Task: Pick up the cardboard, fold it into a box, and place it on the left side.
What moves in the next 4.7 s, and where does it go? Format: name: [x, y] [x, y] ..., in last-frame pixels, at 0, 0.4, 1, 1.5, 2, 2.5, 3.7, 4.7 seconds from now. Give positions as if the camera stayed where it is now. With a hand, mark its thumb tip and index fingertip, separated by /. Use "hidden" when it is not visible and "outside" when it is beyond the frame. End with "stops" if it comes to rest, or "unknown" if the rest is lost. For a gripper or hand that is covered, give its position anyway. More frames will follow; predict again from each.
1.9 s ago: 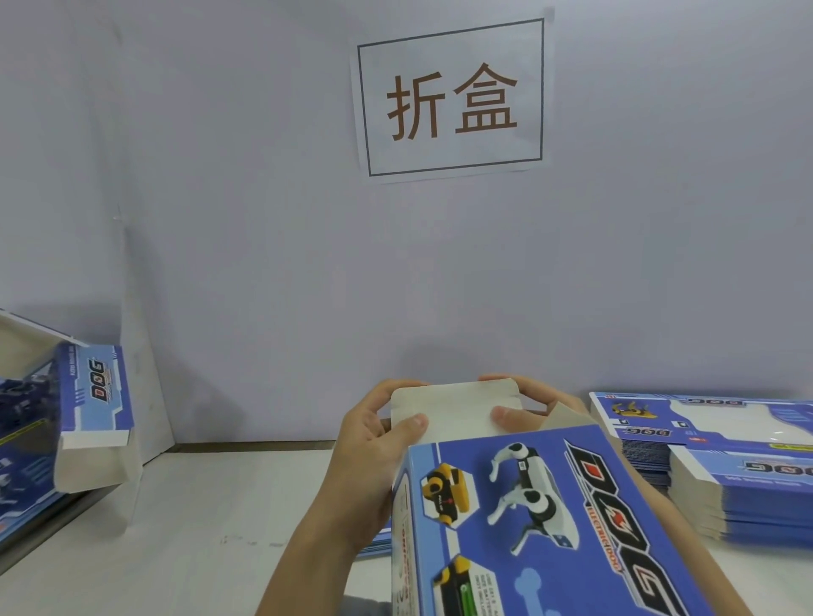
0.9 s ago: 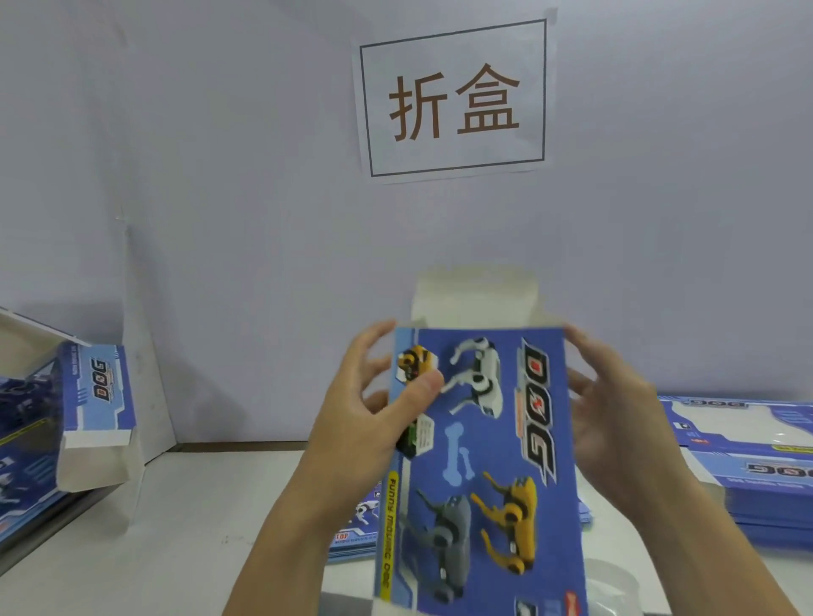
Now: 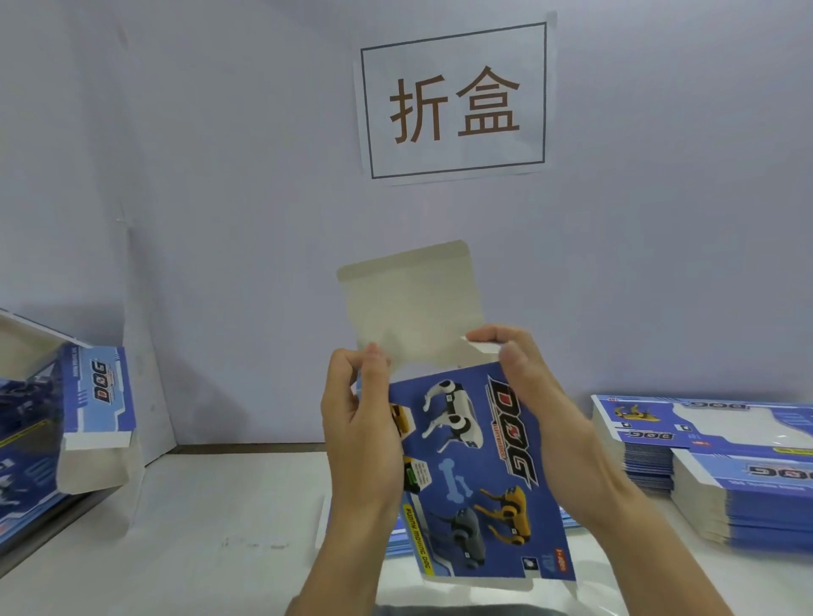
blue DOG toy cardboard box: [470, 464] [476, 477] [467, 470] [467, 467] [465, 467] [466, 468] [465, 470] [463, 418]
left hand: [376, 346]/[390, 378] [400, 368]/[385, 322] [384, 363]/[401, 356] [408, 377]/[414, 359] [415, 370]/[418, 360] [431, 372]/[433, 374] [450, 412]/[439, 384] [416, 382]/[400, 335]
right hand: [485, 344]/[466, 344] [519, 368]/[513, 309] [527, 354]/[487, 359] [518, 371]/[492, 355] [495, 359]/[496, 345] [510, 392]/[503, 382] [488, 416]/[499, 395] [490, 353]/[510, 303]

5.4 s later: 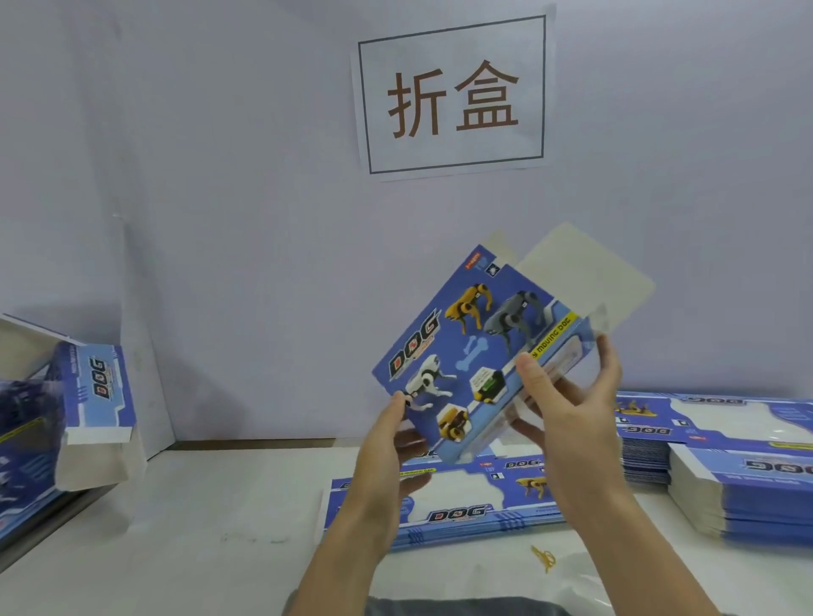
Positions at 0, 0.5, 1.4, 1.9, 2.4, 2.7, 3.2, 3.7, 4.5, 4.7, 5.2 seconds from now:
blue DOG toy cardboard box: [483, 349] [444, 487] [457, 506] [458, 513] [458, 500] [485, 507] [462, 547] [468, 544] [486, 436] [442, 387] [429, 335]
left hand: [397, 394]/[423, 404] [398, 378]/[384, 349] [393, 404]/[415, 417] [376, 400]/[402, 420] [369, 381]/[385, 374] [379, 385]/[396, 391] [433, 430]/[439, 410] [435, 446]/[439, 429] [421, 418]/[418, 405] [371, 390]/[393, 383] [333, 362]/[356, 335]
right hand: [520, 361]/[590, 319] [472, 405]/[491, 343] [491, 395]/[461, 396] [505, 393]/[479, 412] [480, 413]/[506, 358] [516, 406]/[475, 400] [479, 424]/[468, 412] [477, 436]/[473, 431] [649, 376]/[644, 363] [612, 414]/[592, 396] [547, 456]/[520, 447]

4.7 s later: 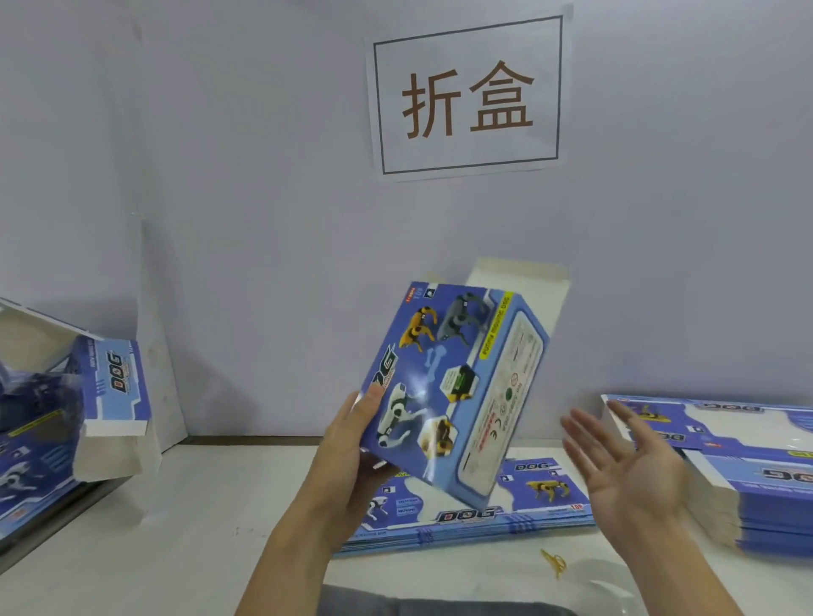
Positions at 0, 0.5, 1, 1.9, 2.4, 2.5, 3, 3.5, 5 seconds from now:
blue DOG toy cardboard box: [455, 387] [439, 336] [31, 270] [71, 294] stops
blue DOG toy cardboard box: [464, 498] [464, 498] [450, 493] [517, 438] [490, 375] [494, 368] [478, 387] [479, 390] [447, 368]
left hand: [384, 389]/[405, 383] [349, 361]/[370, 334] [437, 534]/[418, 489] [517, 493]/[503, 480] [414, 385]/[393, 359] [416, 388]/[401, 366] [423, 401]/[418, 370] [446, 399]/[437, 374] [472, 407]/[390, 364]
right hand: [626, 418]/[605, 400] [558, 460]/[531, 450] [530, 480]/[520, 462] [539, 456]/[524, 447] [532, 387]/[531, 351] [542, 383]/[540, 342] [515, 398]/[508, 347] [514, 394]/[504, 351] [430, 376]/[463, 322]

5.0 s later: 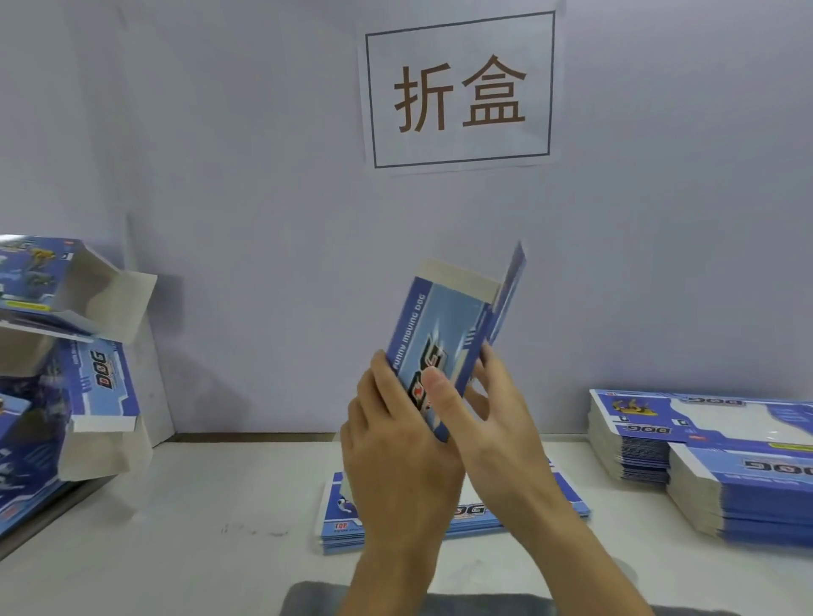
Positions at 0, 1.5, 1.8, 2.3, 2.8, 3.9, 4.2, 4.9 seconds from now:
blue DOG toy cardboard box: [438, 362] [489, 445] [469, 456] [465, 455] [454, 460] [453, 458] [507, 445] [519, 508]
left hand: [463, 401]/[381, 359] [471, 381]/[435, 335] [467, 365]/[390, 303] [465, 363]/[429, 342] [382, 368]/[403, 360] [350, 347]/[375, 324] [359, 330]/[382, 315] [385, 380]/[399, 381]
right hand: [422, 370]/[455, 316] [504, 374]/[558, 288] [472, 385]/[517, 298] [477, 376]/[484, 363] [496, 348]/[472, 348] [496, 361]/[484, 337] [572, 320]/[574, 264] [507, 395]/[474, 405]

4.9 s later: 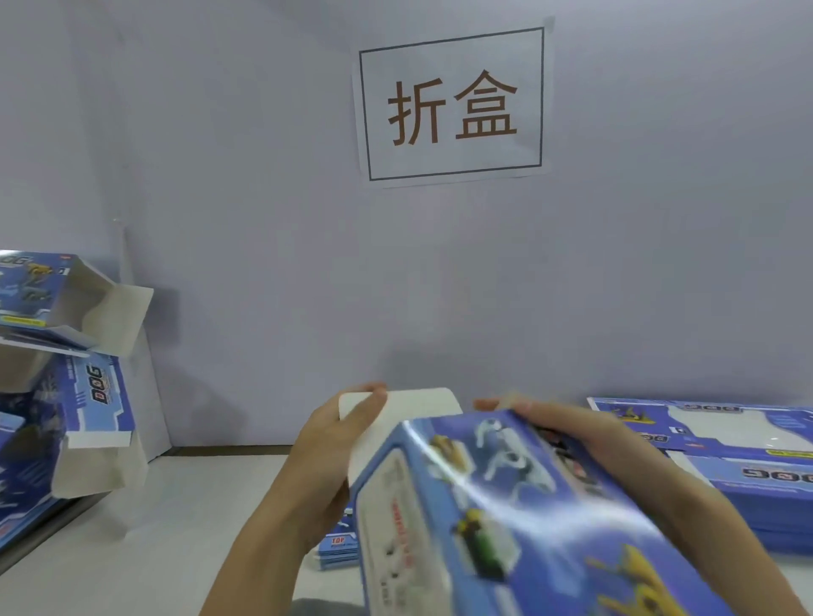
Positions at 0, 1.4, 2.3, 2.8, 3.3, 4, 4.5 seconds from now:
blue DOG toy cardboard box: [514, 521] [529, 513] [467, 448] [471, 483] [462, 485] stops
left hand: [380, 392]/[394, 393] [447, 387]/[460, 368] [437, 385]/[408, 318] [409, 368]/[407, 397] [392, 369]/[402, 359] [404, 377]/[408, 352] [404, 374]/[413, 374]
right hand: [501, 407]/[469, 417] [555, 379]/[555, 360] [483, 367]/[498, 310] [510, 365]/[505, 381] [516, 369]/[487, 367] [495, 376]/[484, 361] [497, 374]/[486, 376]

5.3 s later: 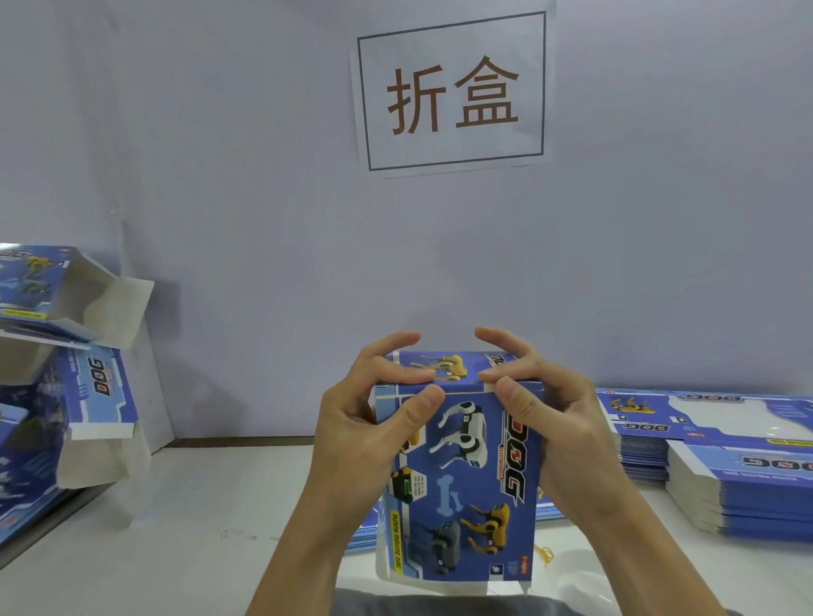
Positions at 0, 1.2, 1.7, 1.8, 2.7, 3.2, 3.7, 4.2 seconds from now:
blue DOG toy cardboard box: [460, 470] [330, 370] [482, 362] [481, 377] [459, 495] [460, 515] [461, 515] [485, 472]
left hand: [427, 389]/[435, 381] [229, 376]/[233, 405] [481, 429]/[455, 423] [434, 400]/[409, 388] [430, 400]/[425, 409] [399, 407]/[383, 368] [386, 392]/[403, 416] [364, 362]/[385, 355]
right hand: [497, 373]/[482, 377] [425, 414]/[425, 469] [508, 366]/[553, 329] [504, 379]/[541, 333] [466, 399]/[463, 377] [478, 403]/[477, 367] [516, 396]/[482, 406] [500, 362]/[487, 365]

